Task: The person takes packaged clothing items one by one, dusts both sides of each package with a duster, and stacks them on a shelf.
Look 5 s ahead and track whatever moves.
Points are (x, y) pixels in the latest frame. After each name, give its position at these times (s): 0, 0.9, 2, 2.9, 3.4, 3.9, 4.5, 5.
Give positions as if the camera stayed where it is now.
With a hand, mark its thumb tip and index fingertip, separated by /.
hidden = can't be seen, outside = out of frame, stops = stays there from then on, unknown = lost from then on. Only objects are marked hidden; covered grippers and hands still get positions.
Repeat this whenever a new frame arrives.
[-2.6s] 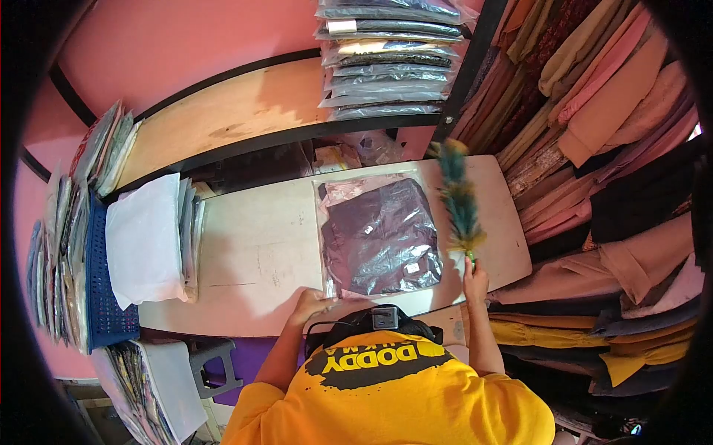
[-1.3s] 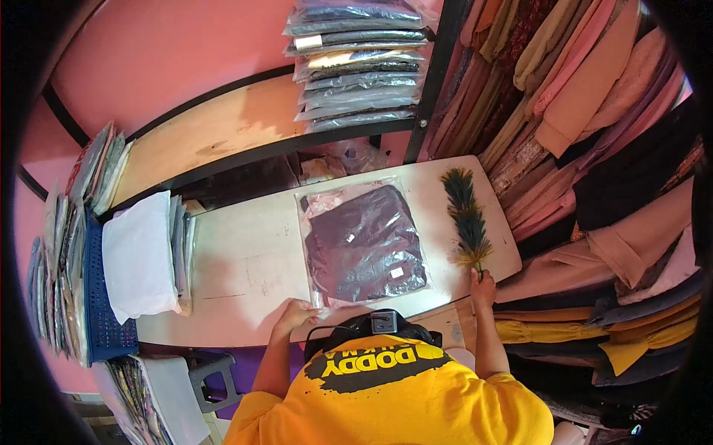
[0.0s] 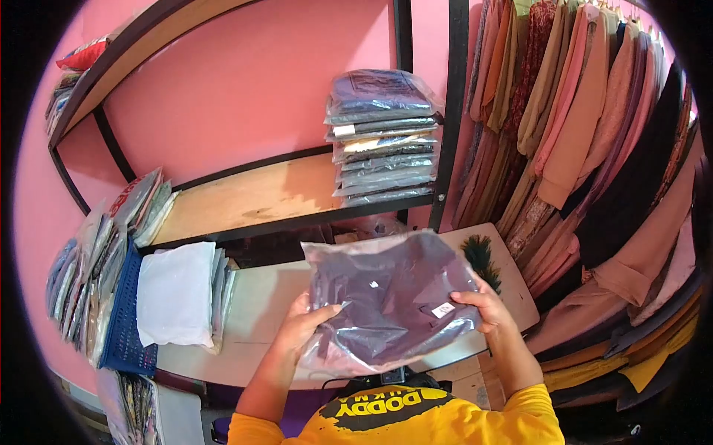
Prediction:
dark maroon garment in clear plastic bag: (390, 300) (368, 55) (369, 88) (386, 87) stops
blue jeans in white-backed plastic bag: (177, 294) (177, 294) (177, 294) (177, 294) (177, 294) (174, 299) (194, 322) (243, 322)
left hand: (340, 310)/(338, 287) (325, 56)/(299, 50) (321, 95)/(311, 101) (290, 377)/(270, 367) (256, 389)/(256, 384) (181, 377)/(186, 376) (181, 351)/(181, 348) (219, 337)/(211, 324)
right hand: (454, 296)/(450, 266) (416, 49)/(435, 32) (403, 87)/(418, 79) (433, 344)/(440, 326) (368, 334)/(367, 326) (200, 307)/(214, 301) (222, 329)/(227, 321) (301, 342)/(307, 326)

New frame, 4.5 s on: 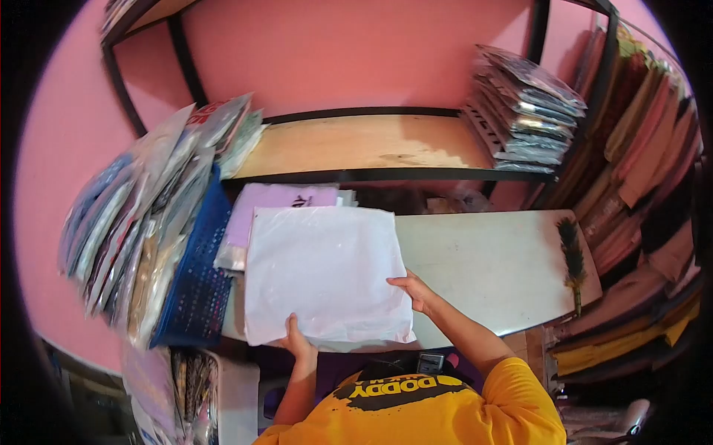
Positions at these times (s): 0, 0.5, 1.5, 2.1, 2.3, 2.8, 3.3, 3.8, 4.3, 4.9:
green and yellow feather duster: (572, 258) (572, 258) (570, 255) (485, 305) (560, 256) (485, 251) (459, 263) (471, 294) (574, 273) (598, 266)
blue jeans in white-backed plastic bag: (326, 275) (432, 269) (481, 266) (481, 268) (481, 268) (466, 273) (471, 264) (472, 268) (489, 260) (519, 263)
left hand: (294, 315)/(288, 310) (402, 290)/(383, 275) (435, 299)/(432, 306) (443, 333)/(440, 336) (445, 335)/(440, 337) (418, 237)/(414, 241) (412, 256)/(409, 255) (430, 284)/(424, 287) (476, 248)/(469, 243) (530, 250)/(520, 234)
right hand: (388, 282)/(383, 273) (487, 288)/(489, 272) (566, 300)/(576, 292) (533, 319)/(536, 315) (570, 289)/(570, 296) (516, 288)/(517, 297) (502, 290)/(508, 290) (514, 328)/(516, 326) (574, 304)/(567, 313) (596, 302)/(589, 310)

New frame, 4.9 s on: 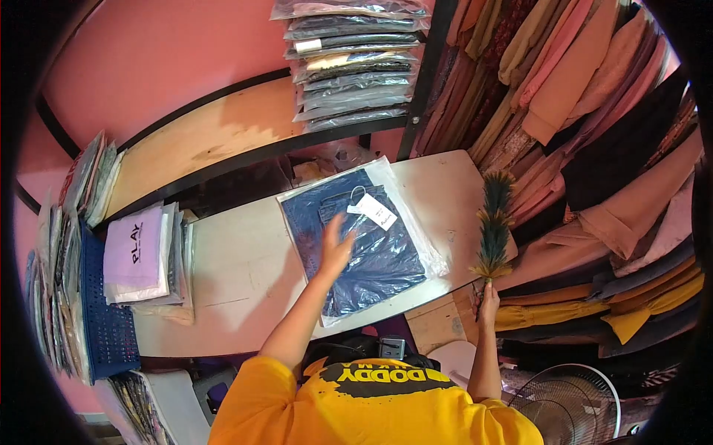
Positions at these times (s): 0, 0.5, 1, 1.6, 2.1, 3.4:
green and yellow feather duster: (495, 228) (390, 251) (343, 225) (465, 216) stops
blue jeans in white-backed plastic bag: (359, 243) (357, 244) (357, 244) (357, 243) (330, 255) (245, 121)
left hand: (354, 232)/(340, 213) (328, 309)/(315, 300) (327, 312)/(316, 301) (331, 296)/(321, 301) (285, 292)/(278, 265) (201, 163)/(193, 153)
right hand: (491, 282)/(481, 290) (436, 296)/(442, 294) (392, 256)/(401, 254) (435, 251)/(454, 238) (388, 266)/(383, 250) (285, 126)/(290, 100)

